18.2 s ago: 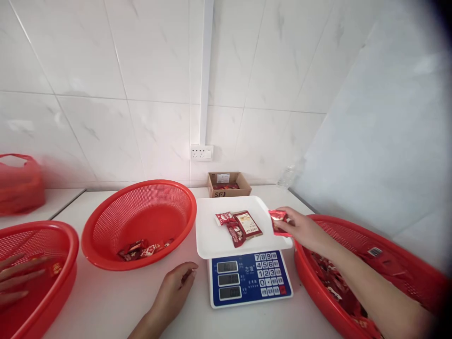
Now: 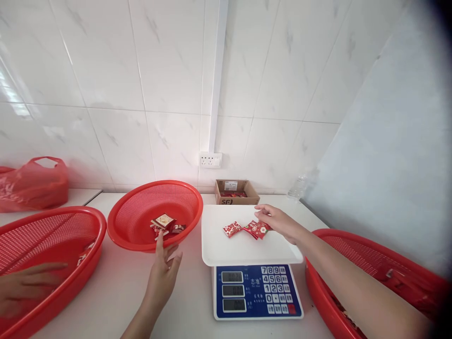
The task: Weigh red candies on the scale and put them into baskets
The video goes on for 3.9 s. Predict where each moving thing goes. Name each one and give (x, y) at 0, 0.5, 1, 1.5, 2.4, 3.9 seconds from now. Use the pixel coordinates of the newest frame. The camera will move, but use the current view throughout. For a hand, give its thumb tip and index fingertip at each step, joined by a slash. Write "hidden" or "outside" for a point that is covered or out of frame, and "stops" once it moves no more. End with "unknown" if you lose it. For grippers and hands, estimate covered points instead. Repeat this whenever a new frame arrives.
dark red candy packet: hidden hidden hidden (333, 248) (317, 228) (258, 242)
left hand: (179, 248)/(161, 230) (181, 250)/(166, 230) (192, 256)/(181, 234) (191, 256)/(184, 237) (191, 259)/(191, 248) (190, 262)/(192, 248)
right hand: (255, 212)/(253, 208) (287, 225)/(282, 219) (336, 267)/(337, 265) (338, 254)/(340, 257) (306, 220)/(316, 231) (258, 226)/(254, 212)

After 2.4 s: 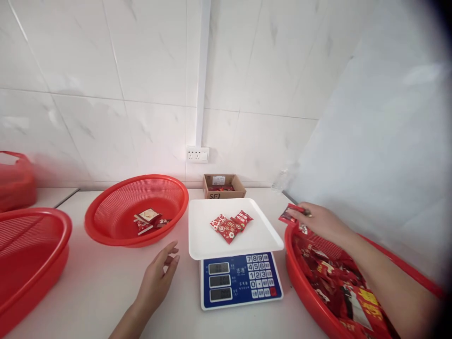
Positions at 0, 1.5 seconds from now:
dark red candy packet: (295, 217) (243, 234)
right hand: (286, 210)/(294, 220) (243, 219)/(240, 205)

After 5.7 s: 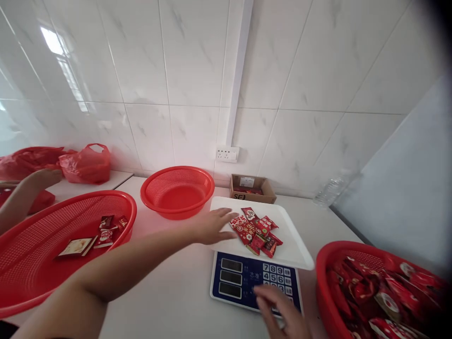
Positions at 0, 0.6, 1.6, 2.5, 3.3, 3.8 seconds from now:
bunch of red and white patterned candies: (244, 229) (249, 220) (178, 206) stops
dark red candy packet: (263, 244) (263, 246) (243, 214) (186, 198) hidden hidden
left hand: (236, 236)/(237, 213) (252, 233)/(257, 226) (189, 211)/(188, 205) (179, 220)/(182, 213) (181, 216)/(181, 209) (183, 217)/(182, 210)

